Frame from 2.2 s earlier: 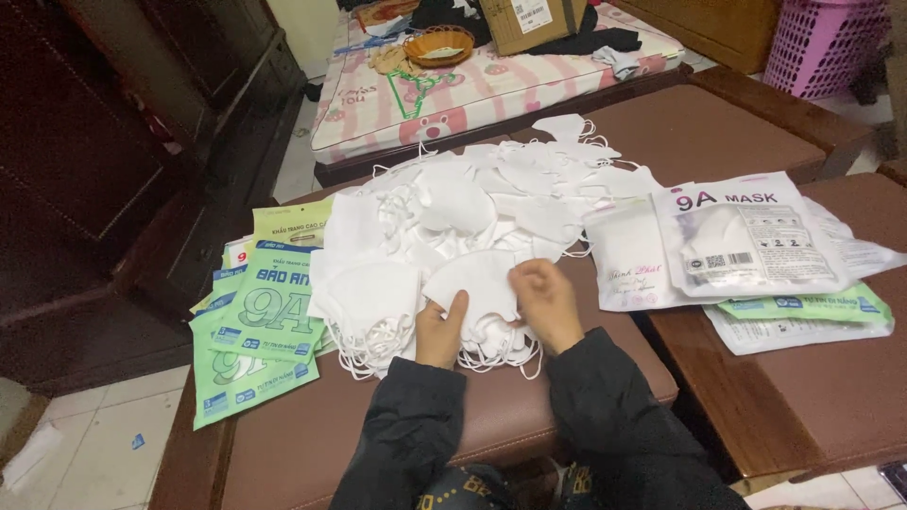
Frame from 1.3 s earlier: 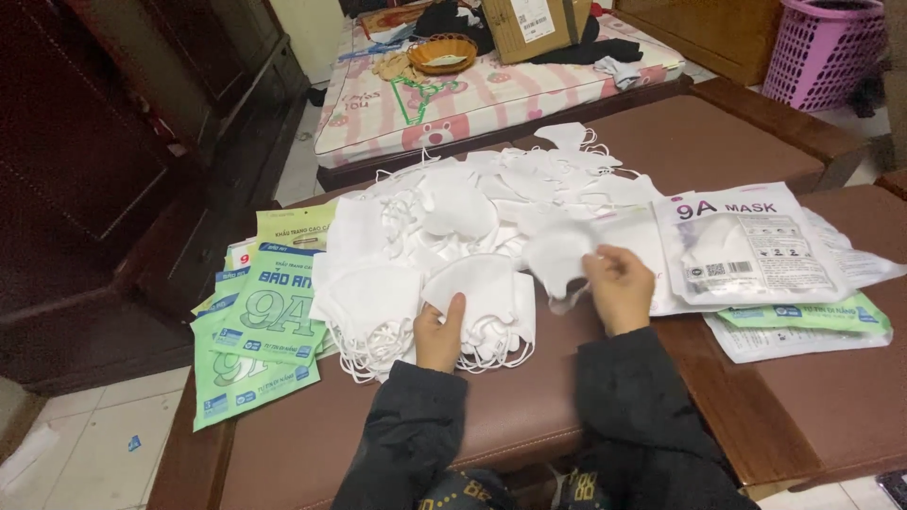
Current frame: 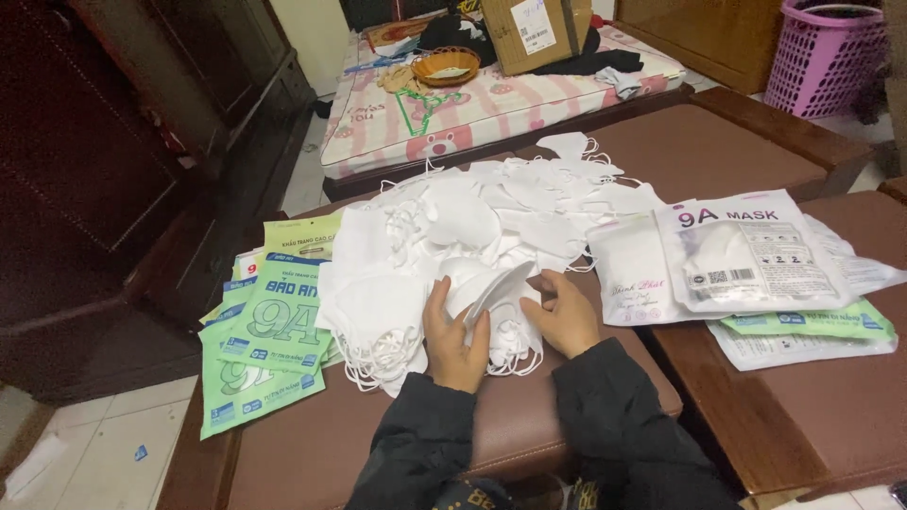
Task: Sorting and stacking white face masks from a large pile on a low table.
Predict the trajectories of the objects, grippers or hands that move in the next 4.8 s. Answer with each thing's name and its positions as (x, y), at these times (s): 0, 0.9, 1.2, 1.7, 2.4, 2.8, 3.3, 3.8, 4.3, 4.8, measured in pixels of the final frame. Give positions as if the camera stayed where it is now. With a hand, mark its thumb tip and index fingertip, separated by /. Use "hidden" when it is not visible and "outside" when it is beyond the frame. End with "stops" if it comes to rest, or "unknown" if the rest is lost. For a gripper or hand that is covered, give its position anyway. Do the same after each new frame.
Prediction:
stack of white face masks: (482, 290) (455, 288) (456, 292) (459, 296) (459, 291) (452, 294) (463, 299) (477, 304) (459, 291) (448, 292)
white face mask: hidden (520, 285) (541, 259) (479, 291) hidden hidden hidden hidden hidden hidden
white face mask: hidden hidden hidden hidden (556, 255) (535, 269) (479, 297) hidden hidden hidden
left hand: (481, 310)/(476, 311) (447, 304)/(444, 298) (447, 299)/(449, 302) (457, 306)/(449, 301) (452, 306)/(443, 299) (450, 306)/(439, 297) (454, 308)/(447, 297) (471, 314)/(420, 290) (447, 309)/(443, 293) (436, 309)/(431, 295)
right hand: (523, 302)/(546, 278) (534, 287)/(546, 283) (567, 266)/(566, 265) (519, 290)/(522, 288) (598, 260)/(599, 257) (578, 257)/(578, 255) (527, 282)/(527, 278) (498, 295)/(513, 272) (522, 292)/(531, 276) (527, 307)/(529, 295)

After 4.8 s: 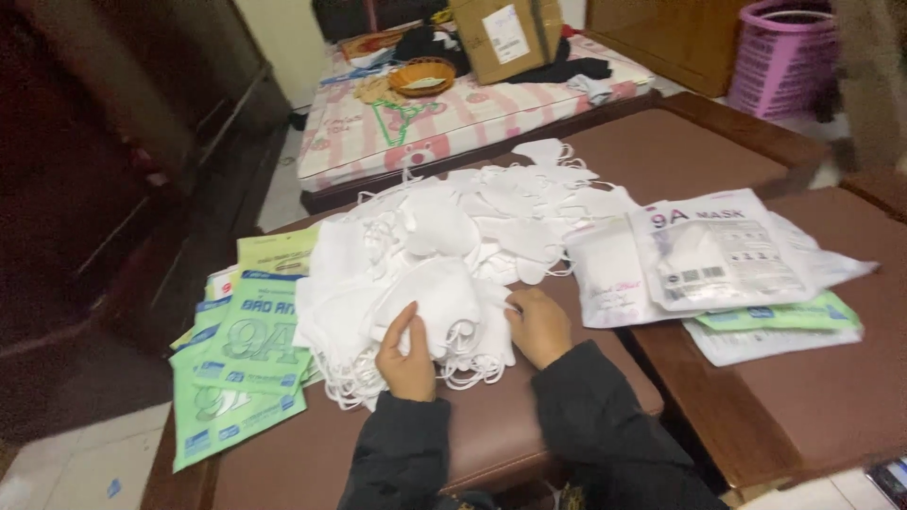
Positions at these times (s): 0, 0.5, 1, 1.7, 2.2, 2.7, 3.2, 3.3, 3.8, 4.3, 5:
stack of white face masks: (429, 302) (430, 301) (446, 310) (436, 304) (436, 304) (437, 304) (432, 304) (431, 303) (437, 307) (425, 306) (440, 312)
white face mask: (492, 319) (528, 279) (456, 310) hidden hidden hidden hidden hidden hidden hidden hidden
white face mask: hidden hidden hidden (493, 306) (493, 306) (494, 307) (537, 272) (501, 291) (443, 304) hidden hidden
white face mask: hidden hidden hidden hidden hidden hidden hidden hidden (496, 318) (514, 281) (453, 311)
right hand: (509, 313)/(510, 301) (565, 266)/(564, 262) (501, 304)/(511, 285) (489, 323)/(503, 300) (491, 324)/(502, 302) (492, 326)/(500, 317) (543, 265)/(555, 260) (514, 282)/(526, 271) (497, 325)/(510, 300) (554, 271)/(557, 265) (501, 318)/(519, 281)

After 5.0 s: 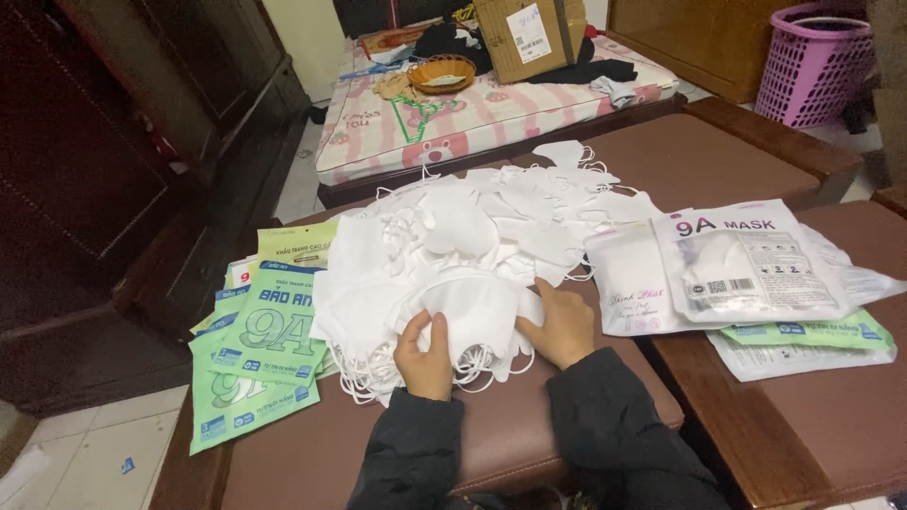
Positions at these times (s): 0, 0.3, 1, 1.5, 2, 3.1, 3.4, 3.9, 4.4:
stack of white face masks: (458, 310) (457, 310) (468, 317) (452, 312) (451, 315) (485, 317) (486, 310) (481, 313) (479, 317)
white face mask: (527, 312) (525, 307) (483, 313) (453, 309) hidden hidden hidden hidden hidden
left hand: (441, 315)/(431, 311) (439, 316)/(431, 312) (456, 318)/(451, 313) (429, 316)/(422, 310) (431, 317)/(420, 310) (462, 334)/(443, 301) (423, 331)/(424, 311) (464, 348)/(438, 303) (462, 349)/(451, 312)
right hand: (519, 319)/(538, 283) (547, 294)/(551, 283) (518, 297)/(522, 291) (510, 335)/(520, 306) (510, 336)/(516, 318) (509, 346)/(498, 310) (522, 346)/(521, 331) (516, 362)/(513, 332) (511, 368)/(506, 341)

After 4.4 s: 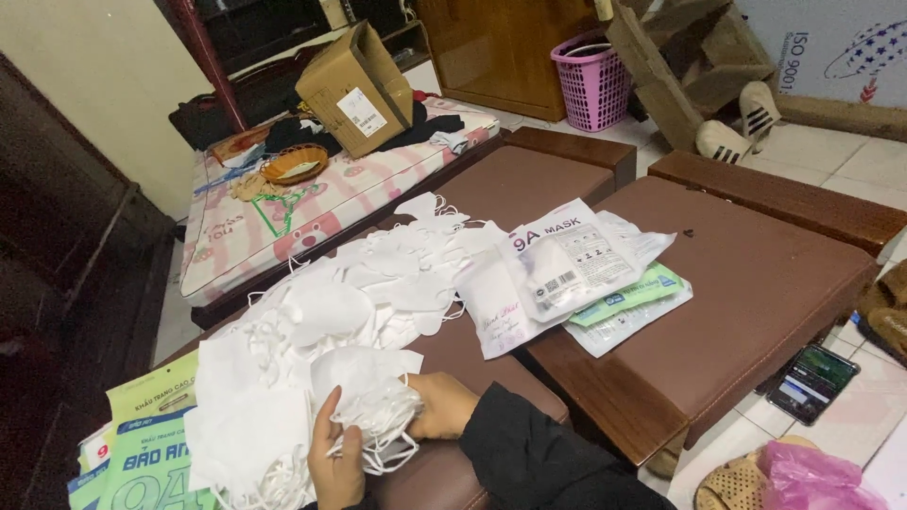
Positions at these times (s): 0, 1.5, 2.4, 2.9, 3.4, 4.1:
left hand: (356, 429)/(339, 393) (399, 441)/(381, 405) (399, 442)/(370, 390) (401, 434)/(361, 388) (365, 418)/(350, 405) (343, 399)/(358, 387)
right hand: (406, 430)/(396, 403) (423, 413)/(415, 398) (426, 410)/(416, 394) (423, 414)/(413, 402) (406, 407)/(395, 378) (401, 394)/(396, 374)

